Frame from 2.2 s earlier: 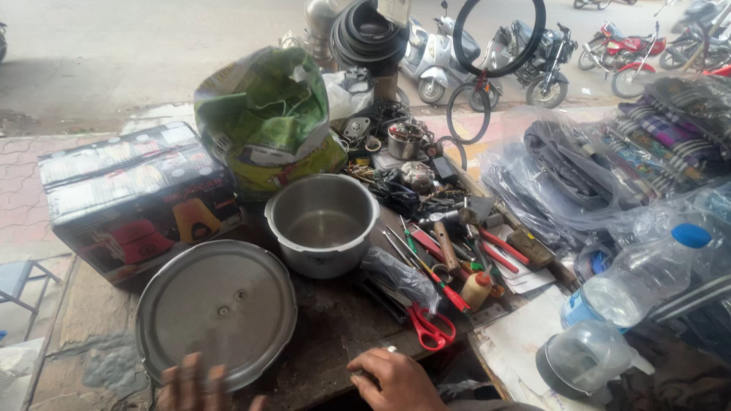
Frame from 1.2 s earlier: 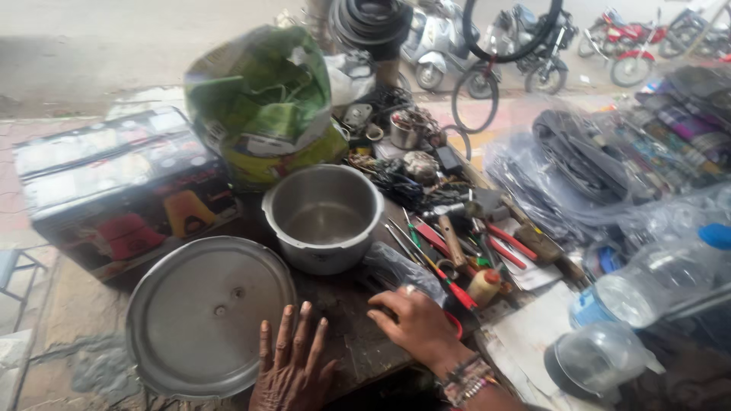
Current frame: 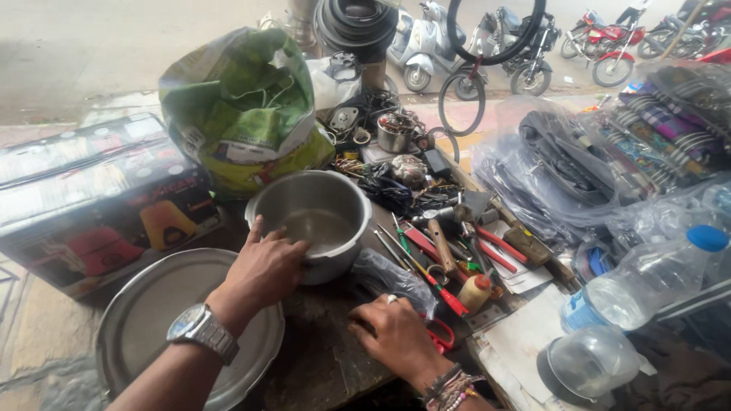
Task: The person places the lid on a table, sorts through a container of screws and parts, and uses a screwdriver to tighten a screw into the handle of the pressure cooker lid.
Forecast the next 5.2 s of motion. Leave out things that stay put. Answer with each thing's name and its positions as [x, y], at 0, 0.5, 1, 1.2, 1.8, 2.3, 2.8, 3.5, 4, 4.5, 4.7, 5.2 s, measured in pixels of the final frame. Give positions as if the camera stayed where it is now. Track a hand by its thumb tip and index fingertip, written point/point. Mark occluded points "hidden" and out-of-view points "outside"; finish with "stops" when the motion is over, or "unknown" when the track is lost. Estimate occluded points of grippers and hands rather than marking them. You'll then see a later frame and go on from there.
round metal pressure cooker lid: [190, 333] [190, 333] [195, 329] [224, 342] [328, 345] [332, 378] [333, 389] [331, 379] [356, 364] [351, 367] [344, 361] [352, 368]
red-handled scissors: [434, 331] [434, 331] [434, 331] [434, 331] [434, 331] [434, 331] [434, 331] [434, 331] [434, 331] [409, 332] stops
left hand: [300, 273]/[308, 244] [319, 264]/[324, 253] [138, 316]/[113, 317] [174, 335]/[161, 302] [300, 355]/[314, 298] [341, 410]/[352, 344] outside/[346, 387] [343, 406]/[350, 337] [337, 393]/[332, 358] [316, 400]/[346, 339] [312, 389]/[322, 356] [346, 406]/[331, 366]
right hand: [349, 328]/[352, 317] [351, 325]/[353, 316] [344, 333]/[347, 324] [338, 347]/[349, 287] [374, 331]/[372, 317] [359, 405]/[361, 363] [360, 404]/[360, 371] [366, 383]/[368, 370] [446, 282]/[450, 271] [410, 360]/[414, 331] [408, 350]/[418, 322] [391, 320]/[397, 306]

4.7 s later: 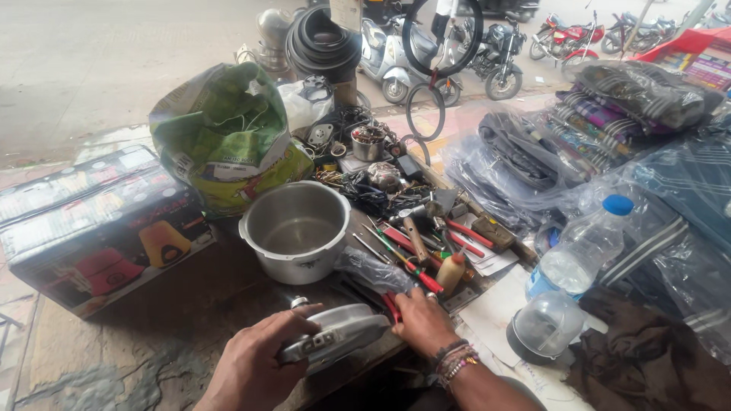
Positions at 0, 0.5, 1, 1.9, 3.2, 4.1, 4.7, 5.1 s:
round metal pressure cooker lid: [333, 337] [337, 338] [334, 338] [324, 341] [350, 346] [329, 328] [329, 327] [334, 332]
aluminium pressure cooker pot: [296, 231] [296, 231] [296, 231] [296, 231] [295, 257] [262, 256] stops
black plastic cooker handle: [360, 295] [358, 291] [339, 284] [329, 302] hidden [311, 318] [309, 316] [319, 331]
clear plastic packet with dark parts: [375, 272] [375, 272] [375, 272] [375, 272] hidden [361, 263] [400, 227] [356, 262]
red-handled scissors: [393, 307] [387, 301] [379, 292] stops
left hand: [306, 358]/[312, 330] [333, 363]/[319, 333] [334, 346]/[323, 292] [323, 344]/[333, 296] [334, 361]/[352, 340] [312, 357]/[315, 310] [314, 355]/[314, 307] [320, 362]/[319, 315]
right hand: [394, 330]/[401, 305] [378, 307]/[382, 295] [392, 271]/[374, 251] [340, 334]/[335, 305] [343, 270]/[341, 252] [384, 275]/[379, 265] [396, 245]/[401, 231] [354, 265]/[364, 234]

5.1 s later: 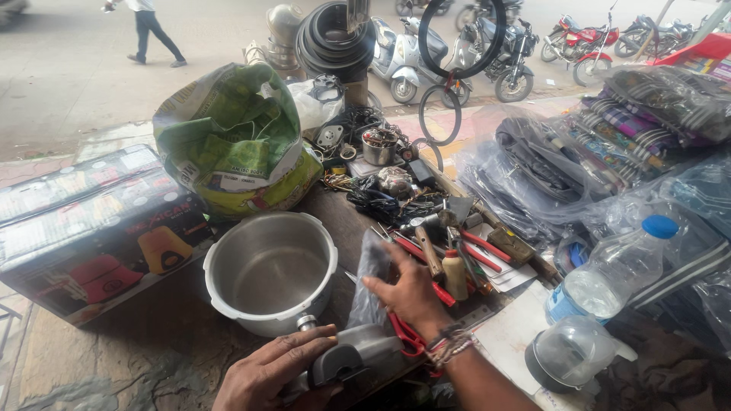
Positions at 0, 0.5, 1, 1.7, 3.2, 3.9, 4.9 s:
round metal pressure cooker lid: [348, 358] [347, 356] [351, 353] [350, 354] [347, 355] [350, 361] [345, 386]
black plastic cooker handle: [336, 365] [337, 364] [334, 352] [333, 348] [333, 355] [342, 360] [373, 397]
clear plastic packet with dark parts: [371, 280] [348, 284] stops
red-handled scissors: [400, 325] [400, 325] [400, 325] [400, 325] [400, 325] [394, 318] [395, 305]
small oil bottle with red cap: [455, 274] [455, 274] [455, 274] [452, 269] [499, 287] stops
red and green screwdriver: [434, 285] [434, 285] [434, 285] [424, 274] stops
black-handled screwdriver: [407, 287] [404, 283] [402, 280] [407, 287] [426, 289] [424, 308] [424, 308]
left hand: [333, 391]/[333, 340] [332, 391]/[334, 339] [330, 387]/[333, 333] [329, 384]/[337, 324] [333, 386]/[333, 333] [337, 392]/[336, 339] outside/[377, 394]
right hand: [368, 281]/[377, 247] [386, 307]/[391, 284] [390, 324]/[393, 310] [441, 283]/[469, 246] [439, 303]/[442, 288] [396, 340]/[394, 322] [398, 309]/[400, 294]

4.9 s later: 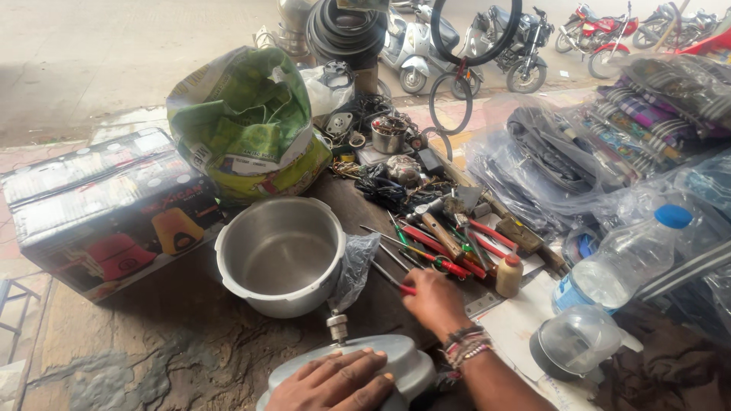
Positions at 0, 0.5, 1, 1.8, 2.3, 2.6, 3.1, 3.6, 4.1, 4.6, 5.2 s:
round metal pressure cooker lid: [354, 368] [357, 366] [353, 369] [366, 360] [362, 352] [354, 353] [351, 350] [355, 337] [358, 336] [376, 352] [361, 364]
black plastic cooker handle: [381, 379] [395, 397] [388, 397] [391, 392] [387, 382] [389, 372] [345, 335] [334, 321] [336, 317] [367, 329] [384, 301]
clear plastic packet with dark parts: [355, 269] [355, 269] [364, 269] [370, 259] [363, 282] [348, 244] [379, 266] [379, 266] [386, 253] [399, 258] [399, 258]
red-handled scissors: [405, 289] [417, 249] [389, 241] stops
black-handled screwdriver: [434, 294] [434, 294] [434, 294] [434, 294] hidden hidden hidden hidden hidden [407, 275] [415, 299]
left hand: [364, 402]/[385, 377] [366, 391]/[385, 364] [359, 397]/[380, 369] [355, 392]/[371, 351] [352, 397]/[360, 341] [346, 396]/[359, 334] [334, 360]/[339, 309] [337, 360]/[332, 313] [339, 358]/[336, 307] [361, 368]/[358, 318] [372, 346]/[372, 313]
right hand: [406, 298]/[408, 284] [420, 265]/[410, 248] [385, 285]/[376, 283] [391, 283]/[383, 264] [379, 263]/[367, 263] [371, 255]/[370, 242] [407, 334]/[415, 297] [393, 330]/[379, 303] [417, 314]/[405, 289] [414, 274]/[416, 267] [359, 402]/[359, 406]

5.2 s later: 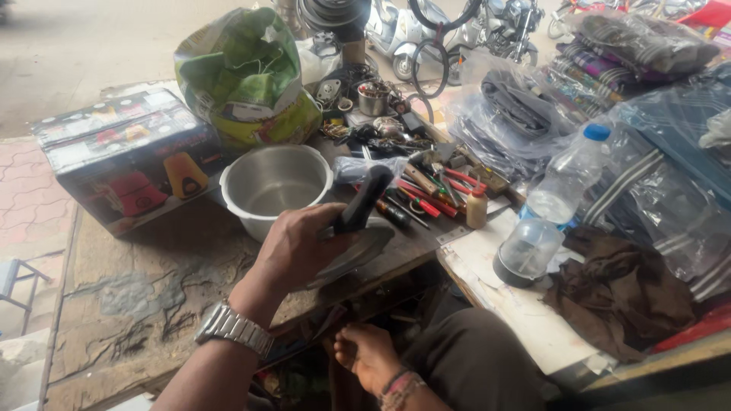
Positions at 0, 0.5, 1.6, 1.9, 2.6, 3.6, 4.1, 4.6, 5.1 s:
round metal pressure cooker lid: [343, 253] [351, 281] [339, 250] [330, 269] [343, 280] [362, 239] [334, 249] [333, 252] [343, 249]
black plastic cooker handle: [363, 201] [359, 253] [353, 190] [331, 205] [323, 251] [382, 237] [352, 241] [345, 241] [335, 237]
clear plastic box of screws: hidden hidden [367, 350] [400, 359] [447, 309] [399, 209] [396, 227] [396, 234] [404, 233]
translucent plastic box lid: hidden hidden [366, 344] [402, 353] [452, 302] [398, 199] [393, 217] [393, 223] [409, 108]
left hand: [353, 239]/[353, 212] [342, 295]/[339, 248] [348, 230]/[347, 206] [333, 244]/[330, 220] [330, 288]/[328, 248] [358, 264]/[359, 221] [340, 266]/[339, 229] [332, 266]/[335, 230] [329, 265]/[333, 223]
right hand: [349, 330]/[348, 334] [349, 308]/[336, 299] [378, 327]/[371, 321] [421, 329]/[413, 321] [485, 309]/[479, 302] [426, 277]/[414, 223] [426, 299]/[413, 238] [437, 304]/[409, 242] [464, 139]/[452, 122]

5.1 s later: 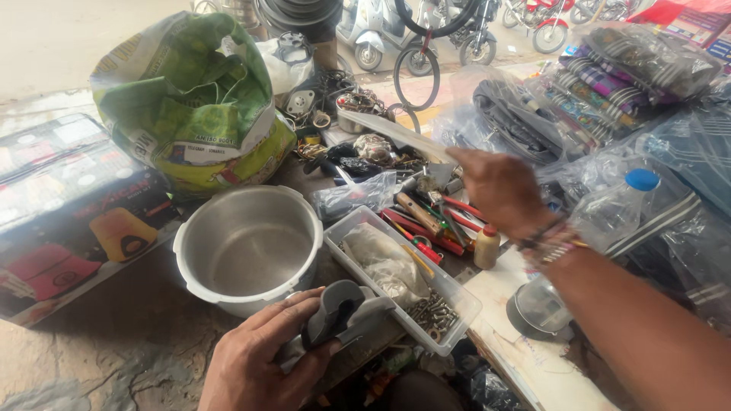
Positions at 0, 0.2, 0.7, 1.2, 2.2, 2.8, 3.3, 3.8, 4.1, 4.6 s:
round metal pressure cooker lid: [343, 329] [344, 323] [332, 324] [327, 320] stops
black plastic cooker handle: [331, 313] [337, 313] [276, 258] [254, 249] [259, 252] [259, 254] [240, 254] [248, 256] stops
translucent plastic box lid: [402, 137] [419, 196] stops
small whitish plastic pouch: [385, 261] [385, 261] [385, 261] [385, 261] [428, 251] [416, 214] [427, 218] stops
left hand: [326, 352]/[327, 296] [331, 348]/[326, 298] [307, 305]/[294, 273] [284, 293]/[261, 265] [288, 291]/[265, 266] [287, 297]/[262, 270] [280, 297]/[261, 280] stops
right hand: [463, 168]/[448, 149] [432, 244]/[419, 205] [431, 297]/[424, 277] [396, 233]/[391, 227] [427, 224]/[425, 226] [443, 230]/[434, 217] [434, 309]/[424, 312] [442, 293]/[424, 297] [421, 285]/[395, 285] [431, 286]/[408, 280]

